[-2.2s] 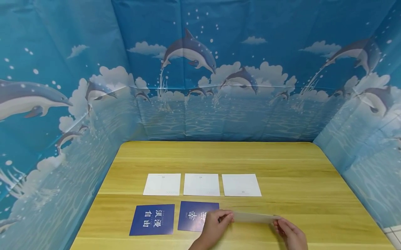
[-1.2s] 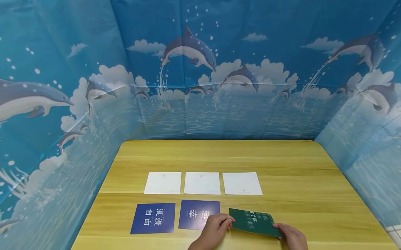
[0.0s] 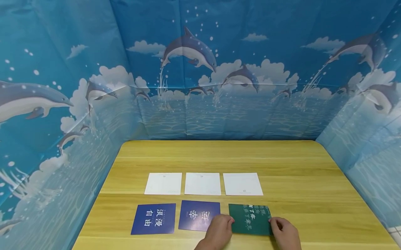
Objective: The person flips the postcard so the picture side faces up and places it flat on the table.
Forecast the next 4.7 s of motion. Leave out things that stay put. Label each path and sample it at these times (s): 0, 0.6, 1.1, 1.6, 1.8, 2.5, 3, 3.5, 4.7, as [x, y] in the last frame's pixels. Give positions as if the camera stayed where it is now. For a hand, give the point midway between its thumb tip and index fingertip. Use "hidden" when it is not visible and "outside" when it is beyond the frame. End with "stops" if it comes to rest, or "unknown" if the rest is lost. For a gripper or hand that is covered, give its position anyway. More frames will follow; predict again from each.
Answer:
left hand: [239, 222] [239, 221] [239, 223] [239, 222] [239, 223] [239, 221] [236, 191] [234, 182] [232, 185]
right hand: [277, 220] [275, 220] [274, 221] [274, 222] [274, 223] [274, 222] [275, 198] [273, 181] [268, 176]

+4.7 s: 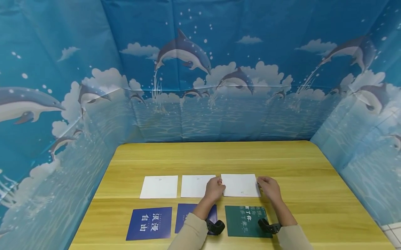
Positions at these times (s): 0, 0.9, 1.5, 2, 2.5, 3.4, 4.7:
left hand: [228, 187] [228, 180] [231, 179] [232, 175] [232, 177] [232, 181] [233, 186]
right hand: [264, 178] [266, 180] [267, 180] [267, 178] [269, 180] [270, 183] [272, 189]

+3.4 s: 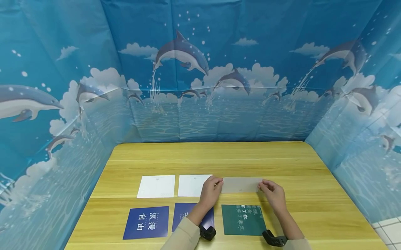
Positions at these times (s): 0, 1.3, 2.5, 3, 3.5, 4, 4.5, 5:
left hand: [229, 181] [230, 185] [231, 191] stops
right hand: [266, 182] [267, 188] [267, 189] [266, 191] [265, 190] [264, 189] stops

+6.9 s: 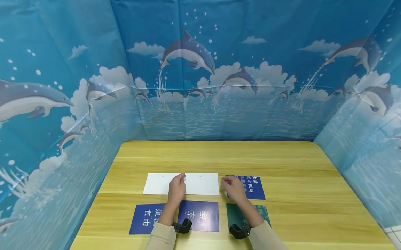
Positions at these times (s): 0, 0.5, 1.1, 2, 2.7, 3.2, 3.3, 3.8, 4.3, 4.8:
left hand: [190, 176] [188, 184] [190, 180] [191, 179] [190, 176] [190, 176] [190, 176] [191, 179] [192, 183] [191, 188]

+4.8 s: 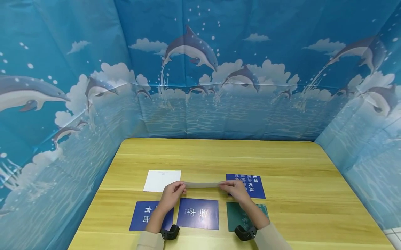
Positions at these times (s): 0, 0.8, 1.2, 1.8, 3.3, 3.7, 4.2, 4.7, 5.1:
left hand: [192, 186] [191, 190] [192, 188] [193, 183] [194, 184] [193, 183] [177, 176] [157, 174] [149, 177]
right hand: [225, 185] [226, 187] [225, 187] [224, 183] [223, 184] [220, 183] [205, 182] [192, 179] [185, 180]

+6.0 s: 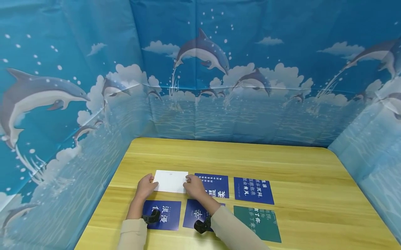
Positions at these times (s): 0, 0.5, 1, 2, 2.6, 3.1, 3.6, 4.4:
dark blue postcard with white back: [170, 181] [170, 181] [169, 181] [167, 182] [166, 183] [165, 187] [166, 191] [164, 195]
left hand: [160, 179] [159, 180] [160, 178] [155, 177] [153, 180] [153, 186] [153, 191] [151, 195]
right hand: [191, 181] [193, 180] [194, 178] [190, 178] [189, 181] [190, 185] [188, 189] [187, 192]

